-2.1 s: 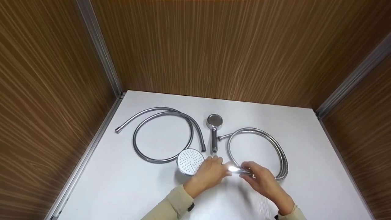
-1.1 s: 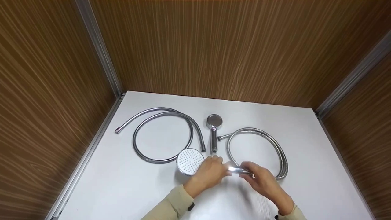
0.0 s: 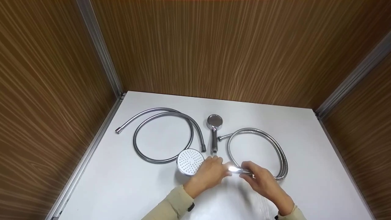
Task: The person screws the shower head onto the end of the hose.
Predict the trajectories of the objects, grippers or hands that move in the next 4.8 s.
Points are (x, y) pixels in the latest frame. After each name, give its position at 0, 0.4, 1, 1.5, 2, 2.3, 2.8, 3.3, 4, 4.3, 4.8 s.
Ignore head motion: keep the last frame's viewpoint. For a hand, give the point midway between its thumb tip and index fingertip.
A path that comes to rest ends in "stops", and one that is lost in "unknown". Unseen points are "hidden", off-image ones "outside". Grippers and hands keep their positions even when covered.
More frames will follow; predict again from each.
large white-faced chrome shower head: (195, 163) (195, 162) (196, 162) (195, 162) (195, 162) (195, 162) (194, 162) (193, 163) (194, 167) (192, 172) (191, 178)
left hand: (232, 169) (231, 169) (233, 170) (233, 169) (231, 170) (231, 170) (232, 169) (231, 170) (230, 174) (228, 178) (227, 183)
right hand: (244, 170) (243, 169) (243, 171) (243, 170) (243, 170) (243, 171) (243, 170) (243, 170) (241, 174) (240, 178) (238, 184)

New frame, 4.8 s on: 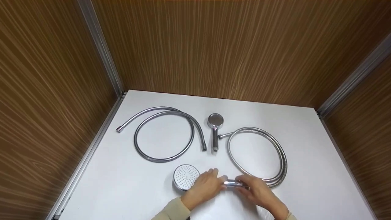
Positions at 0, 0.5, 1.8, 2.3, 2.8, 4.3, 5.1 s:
left hand: (228, 182) (227, 184) (227, 186) (221, 167) (212, 146) (204, 138) (206, 142)
right hand: (238, 184) (238, 185) (233, 182) (231, 164) (228, 151) (215, 139) (212, 139)

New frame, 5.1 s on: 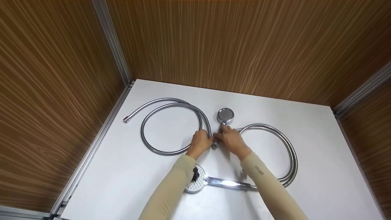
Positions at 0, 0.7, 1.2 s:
small chrome shower head: (224, 124) (226, 124) (233, 125)

